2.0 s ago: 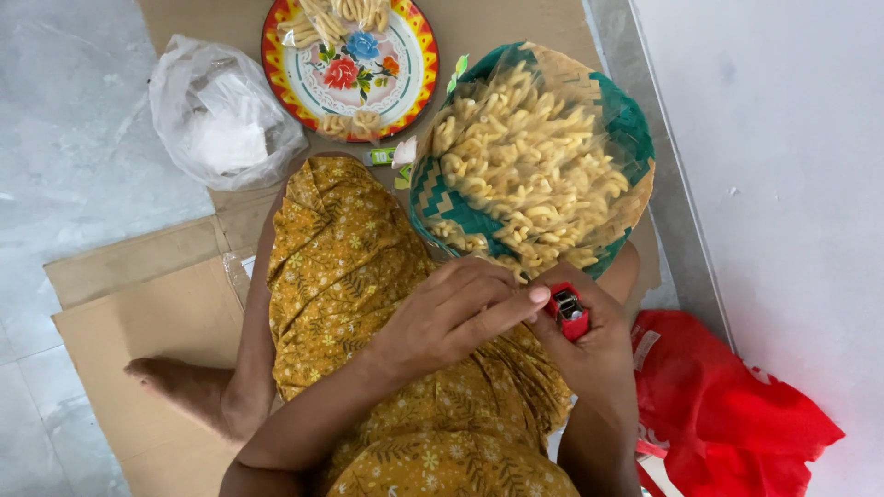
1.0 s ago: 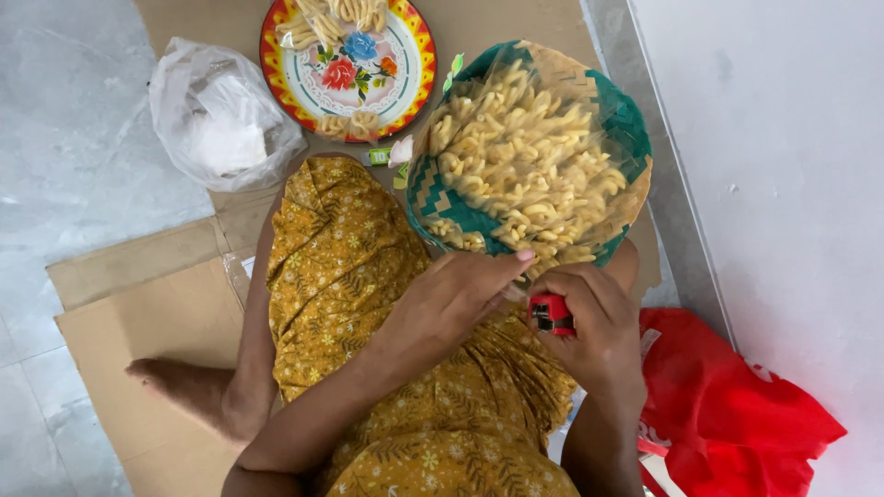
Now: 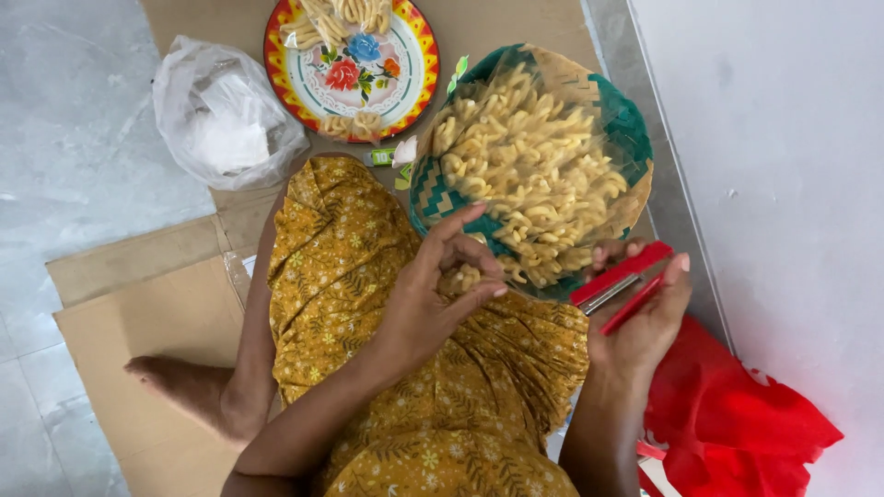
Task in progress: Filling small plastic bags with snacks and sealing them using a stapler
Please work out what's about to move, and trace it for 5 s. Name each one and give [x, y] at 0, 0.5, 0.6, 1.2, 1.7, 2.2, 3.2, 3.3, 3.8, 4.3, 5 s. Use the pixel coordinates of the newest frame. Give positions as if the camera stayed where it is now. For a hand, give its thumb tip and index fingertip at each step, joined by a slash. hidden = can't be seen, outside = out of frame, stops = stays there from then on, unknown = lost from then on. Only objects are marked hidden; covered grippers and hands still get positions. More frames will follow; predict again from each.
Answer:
red stapler: [622, 284] [597, 289] [590, 302] [580, 328] [574, 332] [562, 338] [601, 322] [588, 315] [589, 316] [584, 322] [551, 338]
small clear snack bag: [467, 279] [472, 283] [473, 286] [483, 297] [489, 307] [490, 301] [494, 292] [495, 295] [499, 298] [495, 297] hidden
left hand: [500, 282]/[478, 203] [503, 288]/[486, 212] [506, 293]/[489, 218] [506, 302]/[507, 243] [518, 322]/[530, 264] [516, 316]/[524, 285] [506, 303]/[509, 282] [508, 307]/[513, 287] [509, 312]/[517, 291] [509, 307]/[516, 286] [501, 319]/[509, 287]
right hand: [688, 257]/[635, 252] [607, 318]/[628, 253] [578, 339]/[628, 272] [541, 361]/[578, 304] [535, 362]/[571, 309] [522, 350]/[557, 313] [573, 353]/[618, 301] [566, 349]/[608, 298] [563, 342]/[605, 297] [550, 346]/[588, 304] [514, 353]/[552, 318]

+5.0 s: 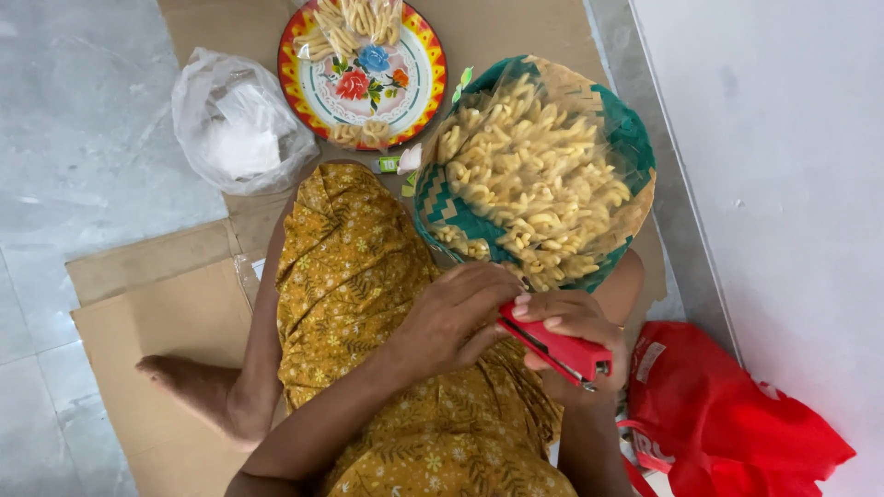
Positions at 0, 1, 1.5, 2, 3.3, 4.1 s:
red stapler: [557, 344] [667, 263] [659, 257] [663, 254] [657, 251] [649, 253]
small clear snack bag: hidden [287, 129] [340, 107] [347, 132] [336, 99] [336, 99]
small clear snack bag: [460, 242] [460, 242] [460, 242] [460, 242] [460, 242] [492, 245]
left hand: [508, 325]/[516, 294] [291, 124]/[279, 115] [331, 112]/[336, 96] [336, 134]/[349, 124] [465, 247]/[459, 238] [499, 259]/[485, 192]
right hand: [520, 358]/[558, 323] [696, 276]/[668, 248] [681, 260]/[656, 236] [681, 257]/[655, 231] [676, 259]/[649, 234] [679, 265]/[660, 244]

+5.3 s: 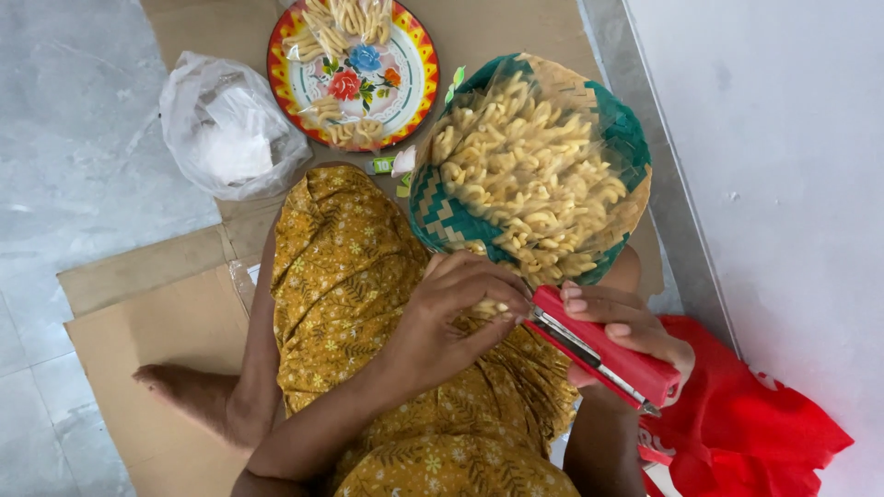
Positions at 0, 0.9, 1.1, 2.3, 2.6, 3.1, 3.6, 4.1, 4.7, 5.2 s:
red stapler: [601, 348] [580, 351] [572, 345] [600, 347] [601, 347] [575, 353] [561, 345] [686, 301] [648, 262] [664, 259]
small clear snack bag: [495, 306] [503, 317] hidden hidden hidden [498, 320] [490, 298] [482, 276] [329, 87] [349, 100]
left hand: [518, 325]/[524, 314] [524, 333]/[533, 295] [518, 326]/[527, 295] [518, 324]/[523, 309] [518, 325]/[523, 310] [518, 340]/[531, 291] [513, 328]/[522, 295] [476, 293]/[483, 265] [329, 95]/[322, 81] [346, 106]/[343, 93]
right hand: [566, 386]/[619, 336] [541, 382]/[588, 337] [535, 372]/[580, 330] [569, 382]/[620, 329] [570, 383]/[618, 332] [541, 385]/[586, 339] [528, 370]/[566, 326] [702, 341]/[718, 280] [679, 276]/[649, 248] [680, 266]/[657, 244]

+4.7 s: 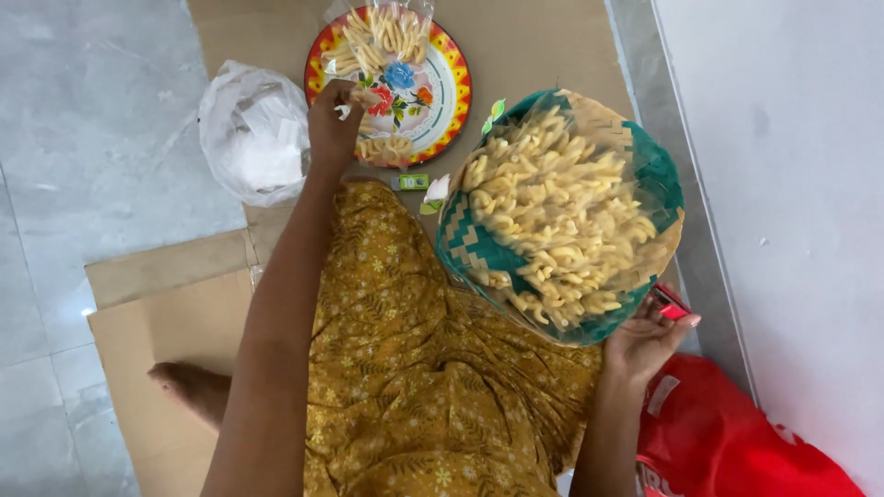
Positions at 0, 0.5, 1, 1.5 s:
small clear snack bag: [363, 97] [380, 109] [369, 125] [363, 132]
left hand: [362, 105]/[357, 91] [376, 115]/[374, 101] [359, 127]/[368, 111] [348, 129]/[368, 112]

